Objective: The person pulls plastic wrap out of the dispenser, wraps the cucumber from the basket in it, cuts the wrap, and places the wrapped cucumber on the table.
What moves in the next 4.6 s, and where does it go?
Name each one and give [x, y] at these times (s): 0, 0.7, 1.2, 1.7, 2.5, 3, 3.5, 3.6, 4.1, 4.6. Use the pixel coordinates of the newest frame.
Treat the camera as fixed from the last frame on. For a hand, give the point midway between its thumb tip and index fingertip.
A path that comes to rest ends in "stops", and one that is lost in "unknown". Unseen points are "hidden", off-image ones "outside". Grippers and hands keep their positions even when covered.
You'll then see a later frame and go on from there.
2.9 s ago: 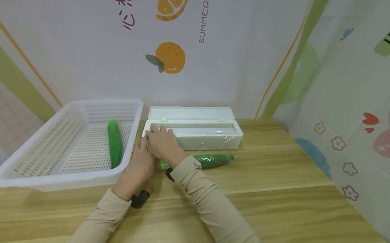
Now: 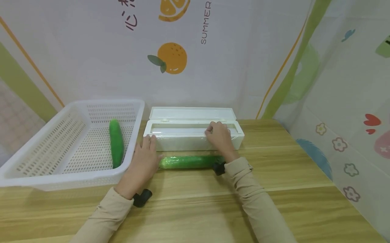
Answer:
green cucumber: [196, 162] [196, 162] [196, 162] [196, 162] [200, 162] [200, 163] [200, 168] [199, 170] [199, 174] [195, 171]
clear plastic wrap sheet: [194, 149] [194, 149] [194, 149] [194, 149] [200, 152] [201, 152] [202, 155] [203, 158] [203, 172] [199, 171]
left hand: [154, 145] [155, 146] [155, 145] [153, 144] [177, 162] [174, 163] [174, 167] [173, 168] [170, 172] [169, 169]
right hand: [204, 132] [234, 133] [235, 133] [237, 134] [220, 159] [224, 164] [226, 169] [228, 171] [231, 176] [219, 172]

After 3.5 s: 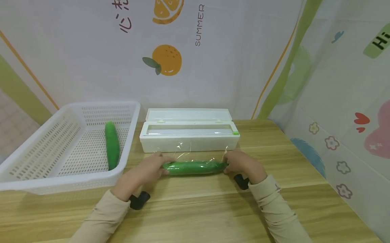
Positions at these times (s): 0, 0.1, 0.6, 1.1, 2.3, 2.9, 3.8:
clear plastic wrap sheet: [194, 155] [194, 157] [194, 171] [191, 170] [189, 164] stops
left hand: [169, 167] [169, 169] [165, 173] [164, 170] [173, 165] [170, 163] [167, 158]
right hand: [222, 169] [223, 171] [226, 176] [214, 172] [201, 164] [202, 164] [202, 161]

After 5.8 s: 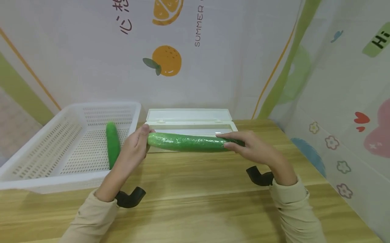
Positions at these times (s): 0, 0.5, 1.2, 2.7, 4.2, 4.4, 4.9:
green cucumber: [194, 143] [194, 142] [231, 118] [264, 143] [268, 144] stops
clear plastic wrap sheet: [194, 142] [194, 141] [231, 118] [264, 143] hidden hidden hidden
left hand: [148, 130] [147, 134] [160, 142] [159, 149] [149, 133] [151, 135] [154, 135]
right hand: [217, 142] [217, 146] [248, 123] [271, 156] [226, 131] stops

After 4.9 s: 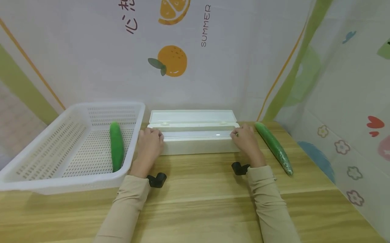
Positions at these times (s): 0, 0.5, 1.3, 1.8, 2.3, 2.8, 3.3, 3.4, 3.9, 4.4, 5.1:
clear plastic wrap sheet: hidden [196, 134] [196, 133] [195, 132] [196, 129] [195, 127] [195, 125] [196, 124] [196, 122] [196, 120] [198, 118]
left hand: [158, 136] [159, 135] [160, 131] [158, 128] [156, 125] [154, 121] [151, 116] [150, 115] [147, 113] [146, 109] [142, 104]
right hand: [230, 135] [229, 132] [227, 127] [227, 128] [230, 121] [234, 116] [235, 113] [236, 111] [239, 108] [242, 105] [250, 101]

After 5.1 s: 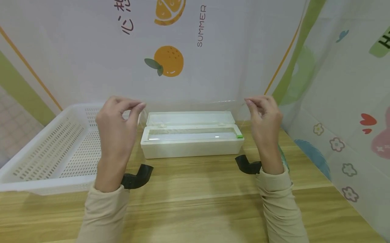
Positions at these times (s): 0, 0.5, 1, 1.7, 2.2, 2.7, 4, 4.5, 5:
clear plastic wrap sheet: [194, 117] [194, 117] [195, 116] [196, 119] [195, 132] [193, 156] [194, 176] [193, 181] [194, 183]
left hand: [139, 104] [136, 101] [133, 98] unknown
right hand: [245, 100] [249, 97] [253, 96] [259, 100] [261, 119] [238, 159] [237, 211] [235, 220] [220, 199]

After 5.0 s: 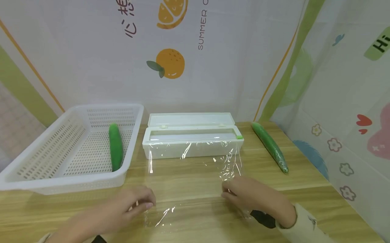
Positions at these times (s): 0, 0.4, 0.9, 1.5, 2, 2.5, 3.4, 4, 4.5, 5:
green cucumber: [116, 147] [116, 147] [116, 147] [116, 141] [112, 136] [112, 132] [157, 155] [192, 173] [200, 192] [200, 196]
left hand: [149, 207] [120, 154] [114, 155] [116, 162] [105, 140] [96, 128] unknown
right hand: [221, 198] [162, 179] [116, 179] [113, 179] [116, 180] [121, 178] [167, 135] [224, 174] [230, 188] [231, 194]

